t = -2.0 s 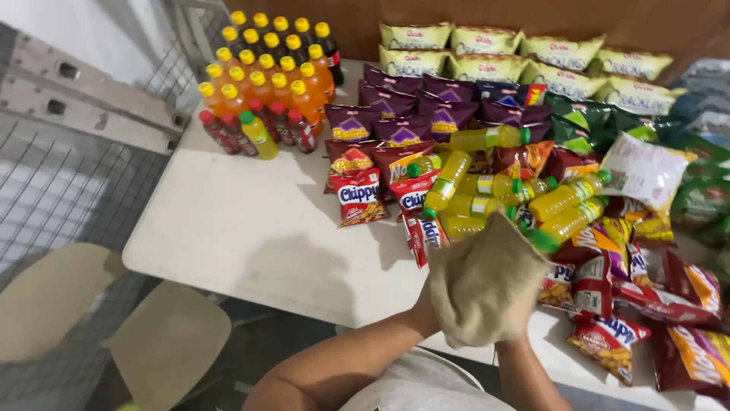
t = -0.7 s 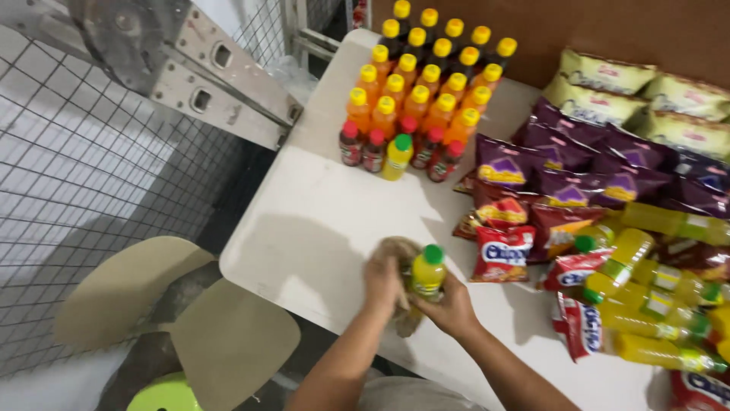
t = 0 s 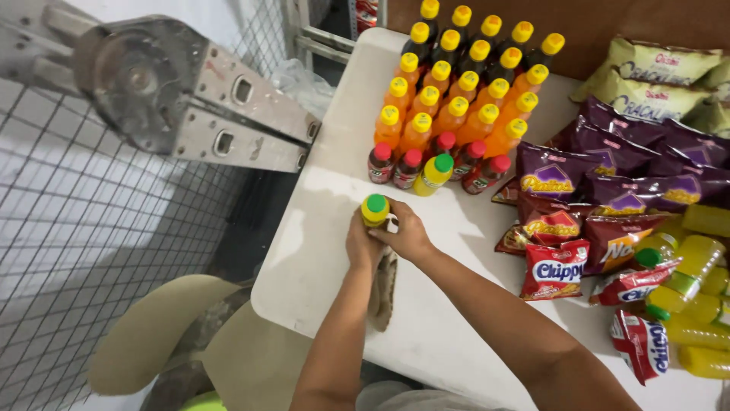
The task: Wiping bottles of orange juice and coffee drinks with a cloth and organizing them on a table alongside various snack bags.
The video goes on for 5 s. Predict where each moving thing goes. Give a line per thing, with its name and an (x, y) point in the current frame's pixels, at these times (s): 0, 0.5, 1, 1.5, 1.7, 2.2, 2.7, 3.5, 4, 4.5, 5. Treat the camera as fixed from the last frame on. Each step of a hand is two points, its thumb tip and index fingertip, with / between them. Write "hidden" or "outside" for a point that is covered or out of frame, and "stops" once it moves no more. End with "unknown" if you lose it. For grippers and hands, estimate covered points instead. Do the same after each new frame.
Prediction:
beige cloth: (384, 288) (384, 288) (483, 310) outside outside outside hidden hidden outside (464, 312) (483, 300)
yellow juice bottle with green cap: (375, 215) (364, 187) (360, 169) stops
yellow juice bottle with green cap: (707, 362) (707, 362) (707, 362) (707, 362) outside outside outside outside (616, 337) (458, 187) (451, 173)
left hand: (391, 219)/(371, 207) (382, 201)/(360, 186) (415, 256)/(387, 230) (535, 311)/(521, 295) (596, 327)/(584, 312) (641, 328)/(631, 307) outside outside (549, 368)/(538, 307) (442, 318)/(423, 278) (445, 337)/(427, 278)
right hand: (372, 234)/(387, 200) (430, 279)/(433, 268) (528, 320)/(530, 305) outside/(727, 380) (697, 345)/(706, 371) outside outside outside (567, 351)/(586, 325) (446, 198)/(468, 181) (470, 204)/(489, 186)

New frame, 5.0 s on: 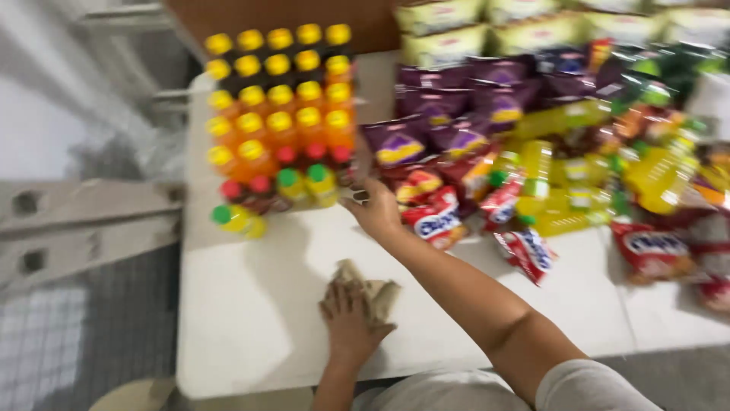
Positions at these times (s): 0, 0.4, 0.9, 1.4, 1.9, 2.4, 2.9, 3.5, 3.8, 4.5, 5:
beige cloth: (367, 292) (371, 285) (427, 308) outside (589, 341) (591, 340) (458, 317) (348, 305) (332, 288) (329, 285) (412, 284)
yellow juice bottle with green cap: (534, 180) (534, 180) (551, 186) (558, 254) (662, 304) (592, 269) (490, 357) (305, 226) (279, 217) (273, 213) (273, 213)
left hand: (394, 327)/(355, 282) (393, 311)/(363, 272) (423, 288)/(404, 279) outside (617, 317)/(597, 282) (615, 330)/(582, 282) (429, 282)/(432, 280) (346, 302)/(317, 263) (326, 276)/(297, 240) (329, 286)/(285, 264) (428, 292)/(399, 276)
right hand: (352, 203)/(361, 180) (600, 216)/(614, 218) (553, 207)/(571, 198) (650, 301)/(645, 288) (689, 299)/(692, 276) (566, 304)/(590, 256) (446, 342)/(454, 295) (300, 243)/(308, 209) (273, 240)/(283, 207) (514, 216)/(526, 202) (613, 191)/(625, 190)

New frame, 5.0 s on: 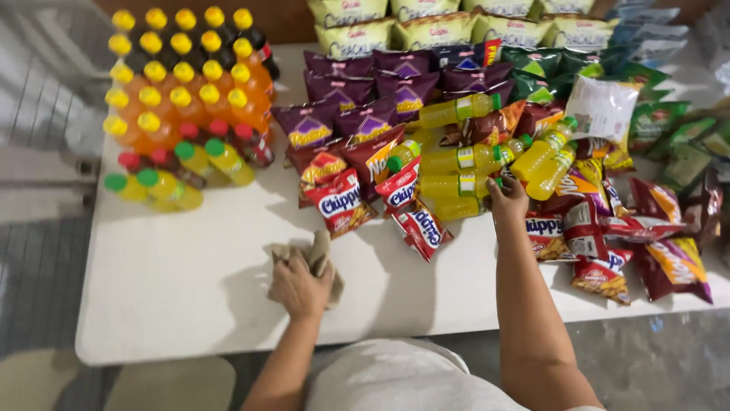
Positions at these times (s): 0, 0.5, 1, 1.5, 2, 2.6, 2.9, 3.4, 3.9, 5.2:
beige cloth: (310, 265) (388, 248) (426, 278) (385, 251) (384, 256) (254, 347) (266, 277) (257, 251) (250, 250) (318, 256)
yellow juice bottle with green cap: (459, 186) (472, 191) (481, 243) (461, 229) (392, 328) (321, 240) (237, 231) (227, 211) (209, 210) (185, 188)
left hand: (326, 272)/(297, 257) (374, 242)/(360, 219) (443, 285)/(437, 241) (405, 258)/(408, 246) (366, 258)/(356, 236) (261, 332)/(252, 294) (255, 265)/(238, 245) (250, 246)/(224, 238) (245, 246)/(227, 230) (328, 272)/(322, 248)
right hand: (491, 176)/(504, 176) (490, 192)/(512, 172) (495, 242)/(511, 216) (446, 239)/(471, 209) (351, 331)/(363, 276) (313, 232)/(324, 204) (245, 242)/(236, 211) (228, 225)/(239, 192) (216, 227)/(226, 195) (464, 188)/(497, 199)

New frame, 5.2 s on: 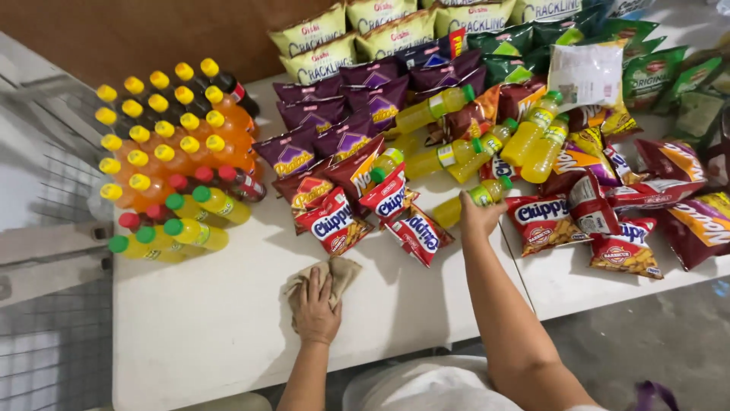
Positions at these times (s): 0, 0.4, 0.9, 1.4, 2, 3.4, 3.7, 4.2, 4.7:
beige cloth: (327, 282) (336, 270) (445, 230) (549, 293) (469, 305) (280, 285) (267, 268) (273, 273) (354, 289)
yellow juice bottle with green cap: (470, 201) (496, 194) (462, 264) (489, 177) (492, 231) (233, 232) (222, 225) (217, 231) (217, 231)
left hand: (340, 297)/(330, 273) (326, 276)/(330, 265) (466, 222)/(435, 209) (529, 314)/(524, 270) (471, 318)/(456, 281) (267, 298)/(241, 259) (264, 270)/(232, 242) (275, 290)/(243, 265) (370, 297)/(338, 275)
right hand: (463, 194)/(500, 199) (474, 205)/(507, 180) (442, 287)/(463, 232) (466, 244)/(468, 206) (480, 276)/(512, 230) (237, 246)/(245, 223) (225, 240)/(234, 212) (424, 172)/(434, 165) (428, 149)/(431, 161)

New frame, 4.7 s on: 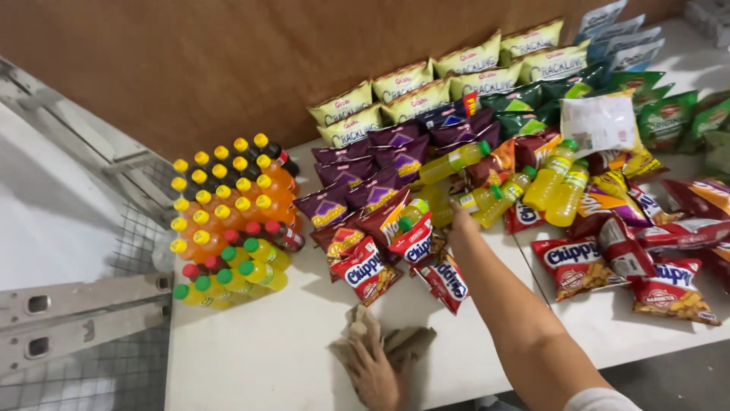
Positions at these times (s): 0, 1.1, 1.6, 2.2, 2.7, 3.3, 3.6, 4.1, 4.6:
beige cloth: (388, 345) (547, 285) (562, 353) (524, 345) (425, 311) (333, 373) (306, 336) (312, 318) (368, 346)
yellow juice bottle with green cap: (468, 204) (545, 341) (601, 288) outside (446, 346) (315, 301) (293, 274) (281, 266) (281, 266)
left hand: (405, 353)/(371, 329) (543, 291)/(528, 270) (566, 362)/(521, 301) (534, 363)/(518, 301) (418, 326)/(403, 312) (321, 393)/(303, 342) (308, 354)/(287, 309) (313, 324)/(296, 310) (379, 363)/(361, 346)
right hand: (454, 200)/(459, 211) (522, 357)/(526, 319) (567, 318)/(552, 286) outside/(531, 335) (437, 367)/(431, 319) (314, 325)/(320, 292) (291, 296)/(300, 270) (359, 255)/(363, 240) (480, 214)/(498, 225)

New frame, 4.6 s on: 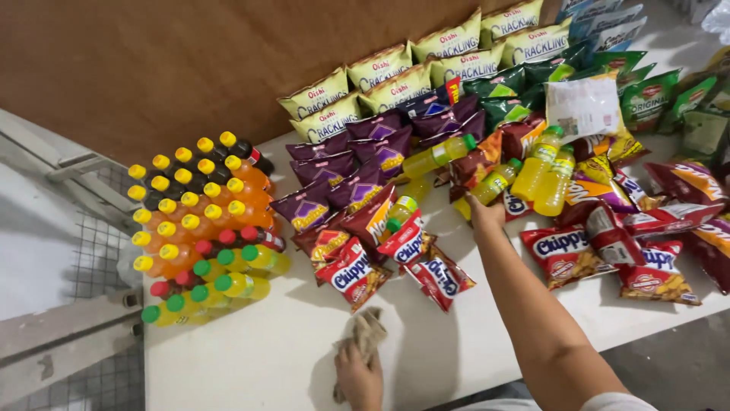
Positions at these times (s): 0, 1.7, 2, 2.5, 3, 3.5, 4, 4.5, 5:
beige cloth: (364, 337) (582, 373) (505, 356) (386, 372) (339, 368) (322, 349) (331, 344) (344, 348) (363, 293)
yellow juice bottle with green cap: (487, 188) (525, 282) (513, 283) (403, 337) (289, 295) (270, 289) (260, 282) stops
yellow juice bottle with green cap: (536, 163) (536, 163) (536, 163) (536, 163) (536, 163) (536, 163) (536, 163) (535, 170) (604, 181)
yellow juice bottle with green cap: (554, 182) (554, 182) (554, 182) (554, 182) (554, 182) (554, 182) (554, 182) (561, 184) (592, 195)
left hand: (376, 353)/(357, 337) (554, 358)/(526, 293) (494, 328)/(491, 294) (366, 358)/(379, 356) (320, 344)/(289, 327) (305, 326)/(283, 311) (362, 350)/(332, 327) (358, 359)/(327, 355) (360, 323)/(352, 303)
right hand: (471, 194)/(489, 206) (514, 285)/(505, 299) (496, 319)/(518, 272) (405, 369)/(410, 332) (284, 318)/(295, 288) (273, 317)/(284, 285) (533, 207)/(552, 202) (527, 208)/(567, 185) (614, 208)/(625, 186)

